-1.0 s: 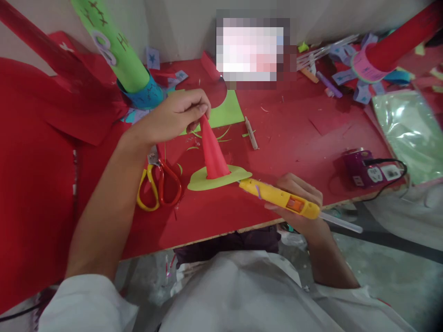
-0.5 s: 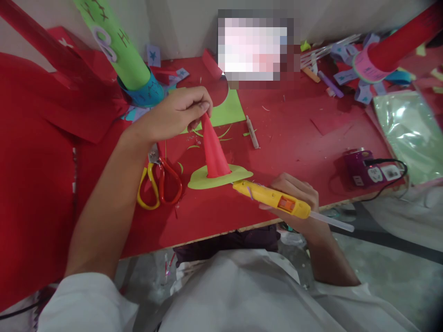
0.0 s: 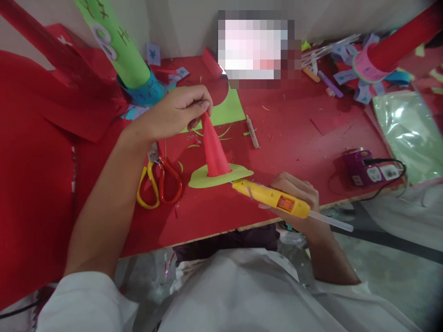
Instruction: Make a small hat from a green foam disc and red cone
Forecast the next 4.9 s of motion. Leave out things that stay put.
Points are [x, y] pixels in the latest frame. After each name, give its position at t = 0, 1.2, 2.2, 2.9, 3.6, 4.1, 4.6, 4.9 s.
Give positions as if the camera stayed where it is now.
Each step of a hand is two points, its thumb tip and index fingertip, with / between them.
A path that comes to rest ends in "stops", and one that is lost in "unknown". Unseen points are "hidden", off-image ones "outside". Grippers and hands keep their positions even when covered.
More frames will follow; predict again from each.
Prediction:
yellow hot glue gun: [274, 198] [286, 205] [288, 168] stops
right hand: [261, 196]/[272, 203] [271, 202]/[269, 197] [284, 176]/[286, 160] [232, 171]/[233, 171] [231, 171]/[233, 171] [232, 174]/[232, 169] [234, 195]/[224, 188] [239, 195]/[227, 190]

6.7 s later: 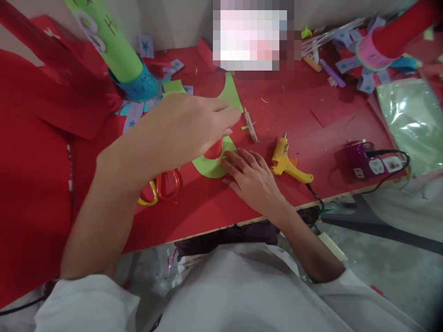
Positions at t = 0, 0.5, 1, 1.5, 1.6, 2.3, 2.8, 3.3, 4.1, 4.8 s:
red cone hat with green foam brim: [215, 152] [215, 151] [212, 152] [212, 147] [210, 151] [214, 152] [213, 153] [214, 153] [208, 160] [206, 159]
yellow hot glue gun: [284, 162] [284, 162] [286, 156] [294, 136] stops
left hand: [222, 126]/[218, 133] [229, 128]/[215, 135] [230, 127]/[212, 135] [226, 126]/[217, 131] [227, 123]/[222, 125] [197, 159]/[198, 160] [202, 172]/[207, 169] [202, 168]/[204, 165] [211, 156]/[209, 144] [210, 160]/[210, 146]
right hand: [227, 176]/[221, 160] [230, 176]/[223, 161] [294, 167]/[291, 168] [213, 145]/[216, 132] [206, 142]/[211, 136] [212, 157]/[205, 145] [215, 155]/[200, 141] [216, 151]/[199, 141] [218, 145]/[215, 145] [219, 150]/[218, 154]

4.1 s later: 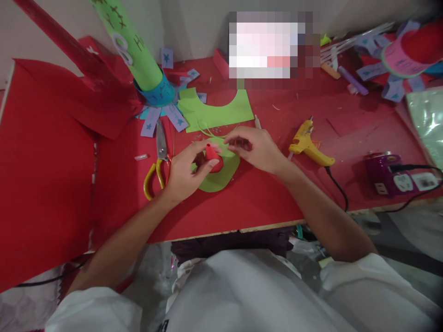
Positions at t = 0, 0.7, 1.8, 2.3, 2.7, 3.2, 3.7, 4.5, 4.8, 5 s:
red cone hat with green foam brim: [215, 163] [214, 162] [212, 162] [213, 162] [213, 162] [213, 161] [214, 157] [225, 153] stops
left hand: [218, 160]/[217, 148] [216, 163]/[217, 150] [217, 164]/[219, 154] [217, 164]/[219, 154] [217, 164]/[218, 156] [216, 163]/[218, 154] [219, 163]/[216, 147] [210, 159]/[212, 154] [206, 157]/[213, 155] [208, 162]/[212, 164]
right hand: [225, 149]/[223, 149] [227, 154]/[225, 158] unknown

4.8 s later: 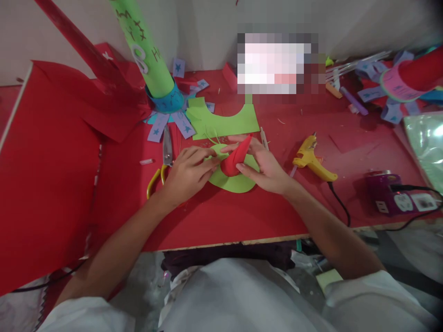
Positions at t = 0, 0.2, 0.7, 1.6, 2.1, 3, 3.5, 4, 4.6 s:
red cone hat with green foam brim: [232, 163] [230, 162] [227, 164] [225, 166] [233, 161] [233, 166] [233, 167] [237, 167] [242, 166]
left hand: [213, 166]/[219, 164] [214, 170]/[218, 172] [216, 167]/[219, 158] [224, 175]/[222, 150] [212, 157]/[216, 147] [216, 181]/[224, 178] [216, 185]/[226, 181] [209, 176]/[220, 162] [218, 176]/[222, 156]
right hand: [235, 167]/[225, 140] [225, 173]/[224, 147] [234, 166]/[218, 150] [227, 170]/[218, 154] [240, 161]/[226, 146] [235, 168]/[227, 152] [234, 170]/[224, 154] [243, 160]/[238, 145] [246, 139]/[243, 143]

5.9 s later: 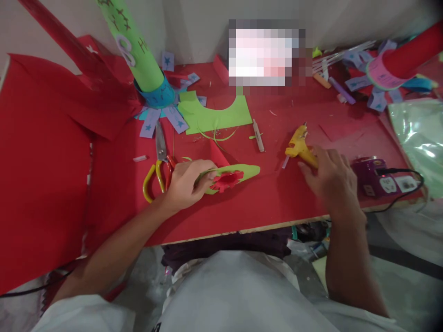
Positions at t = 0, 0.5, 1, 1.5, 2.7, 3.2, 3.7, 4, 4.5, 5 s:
yellow hot glue gun: [302, 148] [301, 152] [326, 197] [271, 198] [269, 202] [275, 203] [326, 195] [324, 161] stops
left hand: [214, 173]/[215, 175] [213, 177]/[216, 179] [213, 176]/[215, 178] [214, 176]/[216, 178] [214, 174]/[217, 176] [215, 175]/[217, 176] [214, 175]/[217, 175] [214, 175]/[216, 176] [216, 192]/[216, 202] [217, 194]/[214, 204]
right hand: [303, 163]/[312, 147] [305, 162]/[306, 152] [288, 205]/[288, 195] [260, 199]/[262, 198] [273, 195]/[282, 209] [278, 197]/[287, 211] [298, 194]/[303, 185] [319, 176]/[325, 161] [256, 156]/[247, 145] [216, 158]/[210, 146]

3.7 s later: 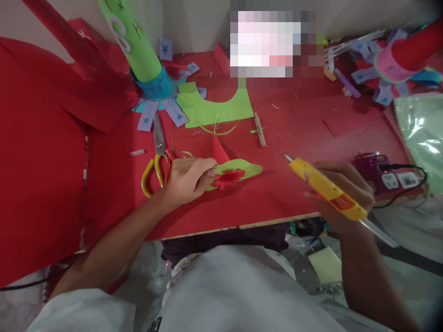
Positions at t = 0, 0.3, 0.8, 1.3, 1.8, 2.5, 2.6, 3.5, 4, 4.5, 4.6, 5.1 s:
red cone hat with green foam brim: [225, 169] [225, 168] [228, 174] [228, 170] [231, 152] [228, 153] [228, 153] [228, 153] [230, 152] [228, 154] stops
yellow hot glue gun: [328, 190] [326, 156] stops
left hand: [214, 170]/[217, 170] [214, 170]/[216, 171] [216, 187]/[216, 197] [217, 189]/[214, 199] [222, 185]/[218, 175] [223, 183]/[223, 170] [223, 184]/[221, 171] [224, 184]/[225, 170] [218, 167]/[211, 172] [212, 156]/[209, 158] [212, 155]/[210, 156] [213, 156]/[203, 159]
right hand: [299, 189]/[305, 180] [320, 171]/[327, 156] [258, 150]/[248, 139] [217, 151]/[210, 139] [229, 155]/[225, 143] [229, 157]/[222, 142] [229, 157]/[222, 142] [228, 158]/[221, 143] [229, 156]/[221, 142] [232, 157]/[220, 142] [228, 159]/[219, 138] [223, 160]/[217, 138]

